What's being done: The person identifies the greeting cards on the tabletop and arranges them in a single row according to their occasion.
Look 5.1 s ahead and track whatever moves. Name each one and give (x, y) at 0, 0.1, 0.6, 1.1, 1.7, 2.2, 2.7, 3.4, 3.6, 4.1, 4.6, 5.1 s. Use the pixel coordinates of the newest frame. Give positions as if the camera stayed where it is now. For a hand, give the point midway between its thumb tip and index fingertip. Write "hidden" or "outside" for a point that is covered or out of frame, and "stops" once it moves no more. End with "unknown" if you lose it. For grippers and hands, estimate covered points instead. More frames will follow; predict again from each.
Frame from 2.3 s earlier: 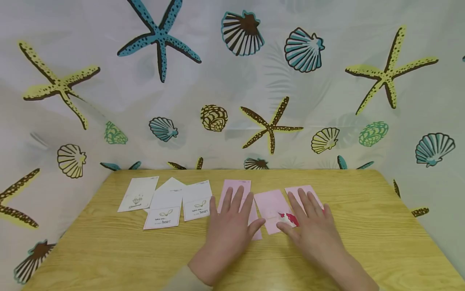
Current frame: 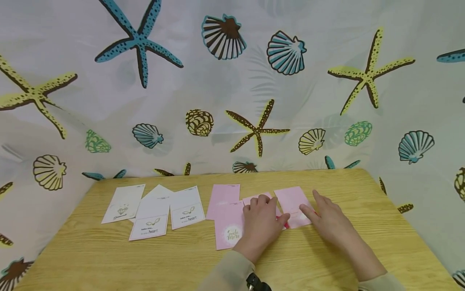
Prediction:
pink unicorn greeting card: (295, 206) (295, 206) (295, 206) (295, 206) (295, 206) (295, 206) (295, 206) (295, 206) (295, 205) (295, 203) (297, 197) (305, 194)
left hand: (265, 200) (265, 201) (267, 204) (267, 206) (267, 206) (267, 206) (267, 207) (267, 206) (267, 206) (267, 207) (268, 199) (278, 198)
right hand: (287, 192) (288, 192) (289, 197) (290, 198) (288, 200) (287, 201) (293, 197) (292, 197) (292, 195) (290, 198) (293, 194) (300, 192)

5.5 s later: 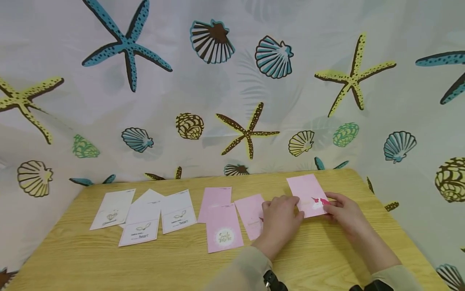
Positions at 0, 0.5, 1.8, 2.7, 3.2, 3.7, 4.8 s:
pink unicorn greeting card: (308, 196) (320, 198) (327, 199) (324, 201) (325, 203) (330, 202) (348, 198)
left hand: (282, 200) (294, 203) (302, 208) (284, 205) (264, 209) (263, 213) (263, 214)
right hand: (302, 194) (314, 196) (320, 198) (306, 200) (297, 207) (303, 209) (320, 203)

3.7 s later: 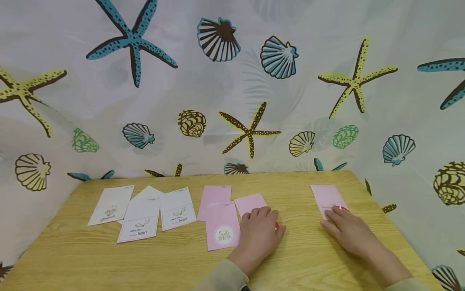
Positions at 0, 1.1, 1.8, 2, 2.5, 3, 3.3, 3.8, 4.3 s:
pink unicorn greeting card: (330, 202) (348, 199) stops
left hand: (263, 212) (263, 214) (260, 208) (254, 204) (235, 202) (233, 209) (234, 212) (233, 214) (233, 215)
right hand: (302, 209) (319, 204) (320, 200) (316, 197) (289, 196) (265, 196) (260, 197) (256, 200) (253, 201)

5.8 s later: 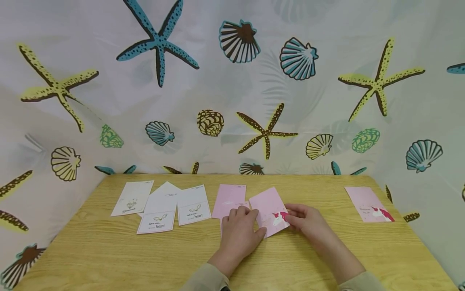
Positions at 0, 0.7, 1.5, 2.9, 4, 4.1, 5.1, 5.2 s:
pink unicorn greeting card: (270, 212) (272, 202) (281, 194) (315, 201) (318, 206) (319, 206) (322, 205) (324, 205)
left hand: (246, 213) (246, 208) (252, 193) (284, 204) (291, 206) (290, 206) (298, 220) (300, 219)
right hand: (267, 204) (270, 199) (279, 194) (310, 199) (312, 207) (312, 207) (310, 218) (312, 217)

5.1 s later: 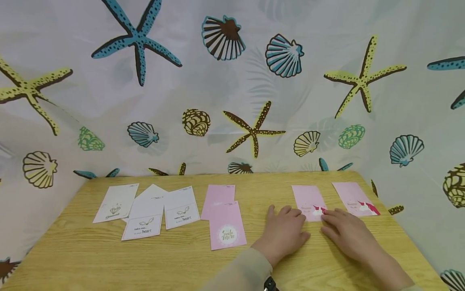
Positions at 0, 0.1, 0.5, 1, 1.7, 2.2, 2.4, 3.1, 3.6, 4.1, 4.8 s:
pink unicorn greeting card: (310, 203) (312, 203) (319, 201) (322, 200) stops
left hand: (288, 218) (289, 217) (296, 216) (300, 214) (303, 216) (297, 210) (289, 205) (250, 202) (216, 203) (203, 209) (200, 216)
right hand: (299, 215) (301, 215) (307, 213) (311, 211) (313, 210) (312, 206) (306, 204) (277, 200) (251, 199) (237, 201) (233, 202)

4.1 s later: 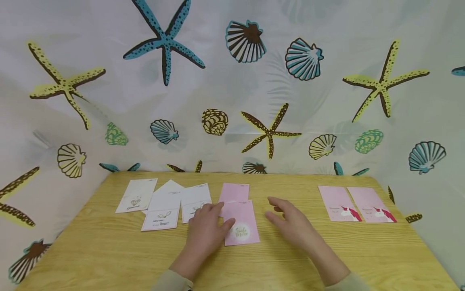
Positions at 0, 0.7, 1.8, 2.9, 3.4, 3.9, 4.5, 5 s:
pink "Smile More" greeting card: (240, 221) (240, 221) (240, 221) (241, 220) (241, 218) (245, 210) (247, 208) (253, 204)
right hand: (252, 199) (247, 200) (245, 203) (241, 207) (242, 209) (246, 204) (248, 202) (253, 198)

